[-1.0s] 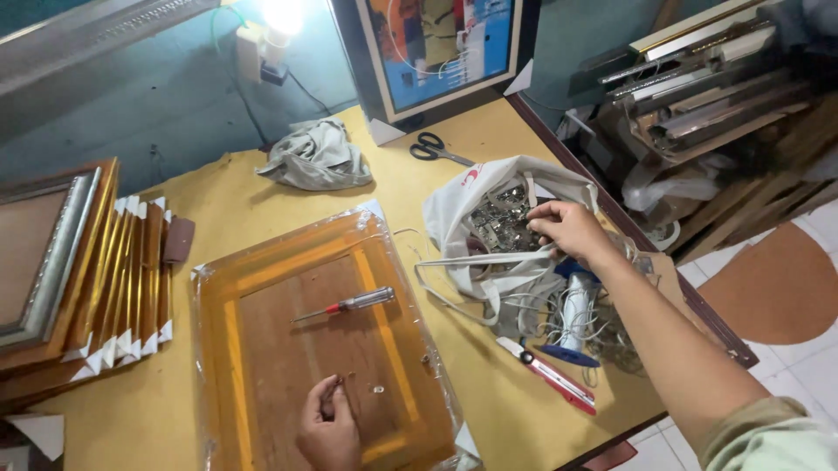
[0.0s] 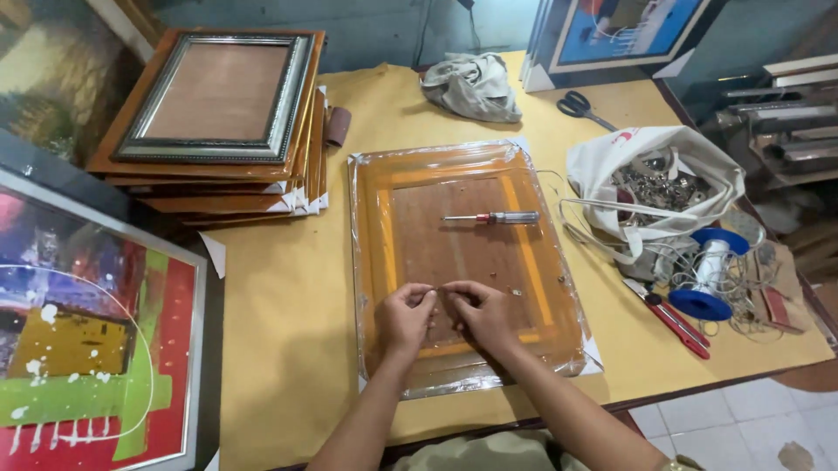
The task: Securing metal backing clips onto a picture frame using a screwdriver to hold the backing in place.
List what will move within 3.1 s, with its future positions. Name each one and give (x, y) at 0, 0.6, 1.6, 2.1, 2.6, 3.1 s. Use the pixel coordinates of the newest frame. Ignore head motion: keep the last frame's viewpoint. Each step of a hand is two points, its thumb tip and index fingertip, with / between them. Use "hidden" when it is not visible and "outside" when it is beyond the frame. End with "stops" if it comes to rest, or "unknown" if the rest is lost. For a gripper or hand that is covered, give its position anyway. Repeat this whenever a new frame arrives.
right hand: (452, 299)/(444, 289) (449, 294)/(444, 287) (444, 294)/(442, 287) (443, 295)/(441, 288) (449, 289)/(443, 293) (453, 267)/(448, 292)

